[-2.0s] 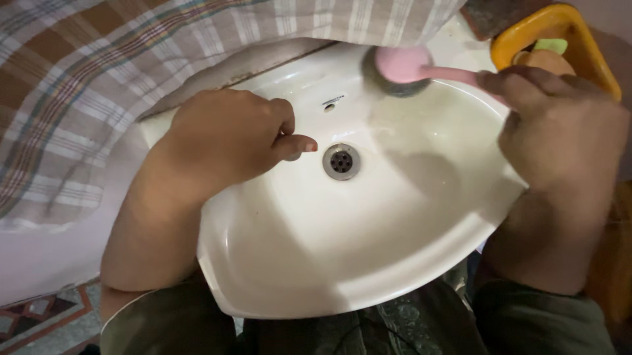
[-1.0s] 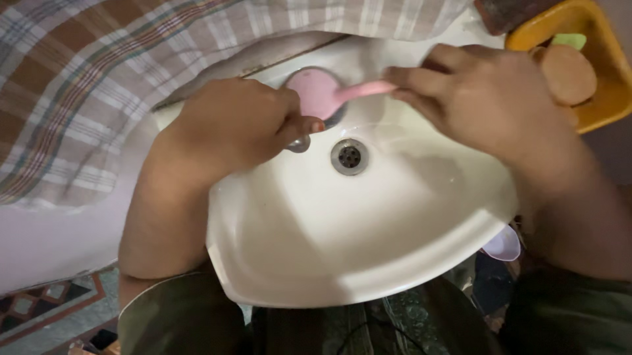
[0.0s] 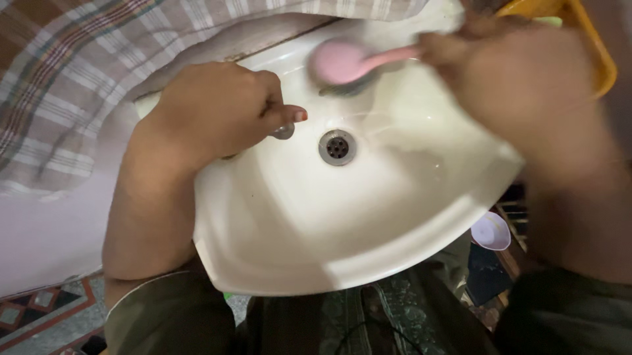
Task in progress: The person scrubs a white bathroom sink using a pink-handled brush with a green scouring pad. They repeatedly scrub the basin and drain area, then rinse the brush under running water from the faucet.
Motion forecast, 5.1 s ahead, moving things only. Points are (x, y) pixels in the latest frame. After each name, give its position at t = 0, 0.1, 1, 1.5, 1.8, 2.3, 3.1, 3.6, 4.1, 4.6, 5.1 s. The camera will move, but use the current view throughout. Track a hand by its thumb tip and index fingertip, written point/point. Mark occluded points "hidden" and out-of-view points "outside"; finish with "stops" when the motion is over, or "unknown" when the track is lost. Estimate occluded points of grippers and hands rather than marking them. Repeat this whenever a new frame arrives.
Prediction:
pink-handled scrub brush: (363, 64) (410, 46) (425, 95) (317, 146) (406, 143) (373, 153) (385, 146) (383, 150) (373, 179) (334, 192) (326, 178)
left hand: (302, 113)/(269, 124) (303, 115)/(269, 126) (297, 121)/(266, 131) (302, 122)/(267, 119) stops
right hand: (446, 65)/(440, 50) (491, 51)/(497, 39) (483, 114)/(474, 91) (370, 145)/(362, 135) (443, 149)/(442, 134) (408, 158)/(415, 152) (420, 153)/(430, 143) (419, 160)/(426, 153) (411, 184)/(411, 171) (369, 195)/(388, 197) (364, 183)/(380, 180)

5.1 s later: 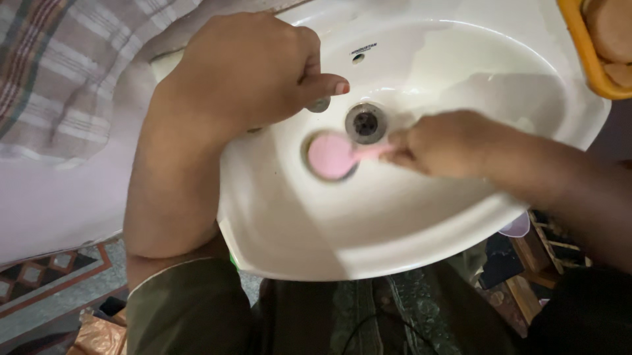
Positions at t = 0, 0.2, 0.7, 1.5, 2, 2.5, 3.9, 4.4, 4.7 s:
pink-handled scrub brush: (353, 154) (367, 164) (368, 97) (356, 89) (354, 94) (353, 108) (363, 81) (340, 111) (341, 108)
right hand: (395, 160)/(411, 158) (408, 169)/(423, 160) (424, 91)/(425, 86) (409, 94)/(421, 87) (410, 98)/(421, 91) (402, 108)/(410, 96) (411, 92)/(427, 85) (389, 116)/(403, 104) (390, 115)/(401, 104)

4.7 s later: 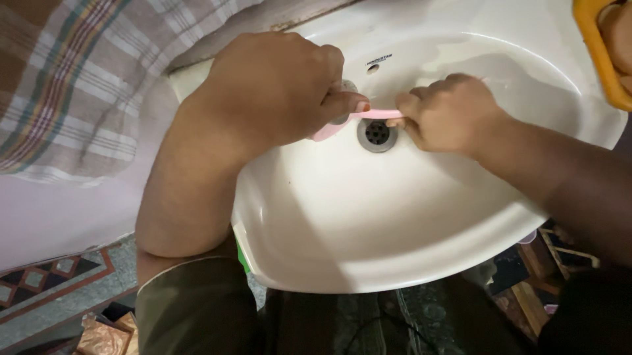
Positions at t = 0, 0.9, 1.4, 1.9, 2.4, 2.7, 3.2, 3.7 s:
pink-handled scrub brush: (354, 115) (343, 189) (333, 170) (327, 154) (328, 145) (348, 100) (347, 129) (354, 142)
left hand: (361, 105)/(314, 98) (356, 105)/(317, 102) (356, 97)/(305, 96) (361, 97)/(311, 94) (355, 98)/(317, 105) (351, 93)/(314, 110) (353, 96)/(315, 94) (354, 87)/(315, 93)
right hand: (402, 123)/(414, 112) (375, 183)/(394, 172) (367, 172)/(386, 157) (361, 152)/(388, 133) (360, 151)/(380, 130) (378, 111)/(394, 86) (363, 143)/(388, 136) (362, 147)/(400, 148)

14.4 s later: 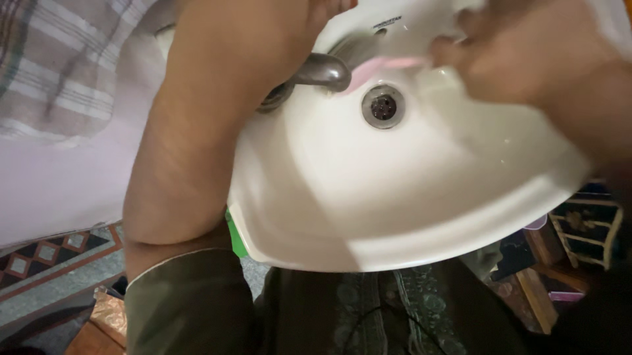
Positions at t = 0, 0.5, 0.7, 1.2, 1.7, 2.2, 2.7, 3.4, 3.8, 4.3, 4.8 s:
pink-handled scrub brush: (380, 65) (550, 108) (420, 145) (414, 118) (364, 116) (358, 121) (354, 140) (372, 87) outside outside (286, 7)
right hand: (448, 81)/(437, 68) (535, 164)/(536, 164) (483, 155)/(487, 155) (464, 131)/(469, 119) (404, 124)/(415, 107) (389, 138)/(413, 122) (395, 124)/(418, 101) (417, 79)/(448, 58) (483, 13)/outside outside (369, 20)/(366, 6)

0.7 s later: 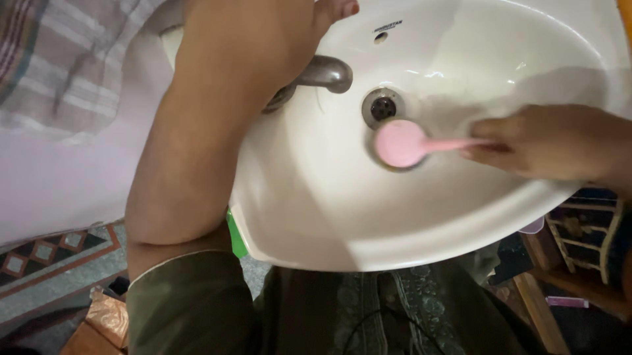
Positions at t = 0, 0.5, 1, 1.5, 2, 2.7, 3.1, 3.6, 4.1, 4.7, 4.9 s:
pink-handled scrub brush: (424, 145) (418, 118) (369, 115) (362, 121) (358, 139) (377, 87) outside outside (295, 5) (305, 2) outside
left hand: (349, 14)/(320, 0) (353, 16)/(304, 3) unknown
right hand: (486, 156)/(490, 156) (468, 132)/(472, 120) (408, 124)/(419, 108) (393, 138)/(417, 122) (399, 124)/(423, 101) (422, 79)/(454, 59) (490, 14)/outside outside (377, 19)/(375, 5) (385, 2)/(372, 0) outside

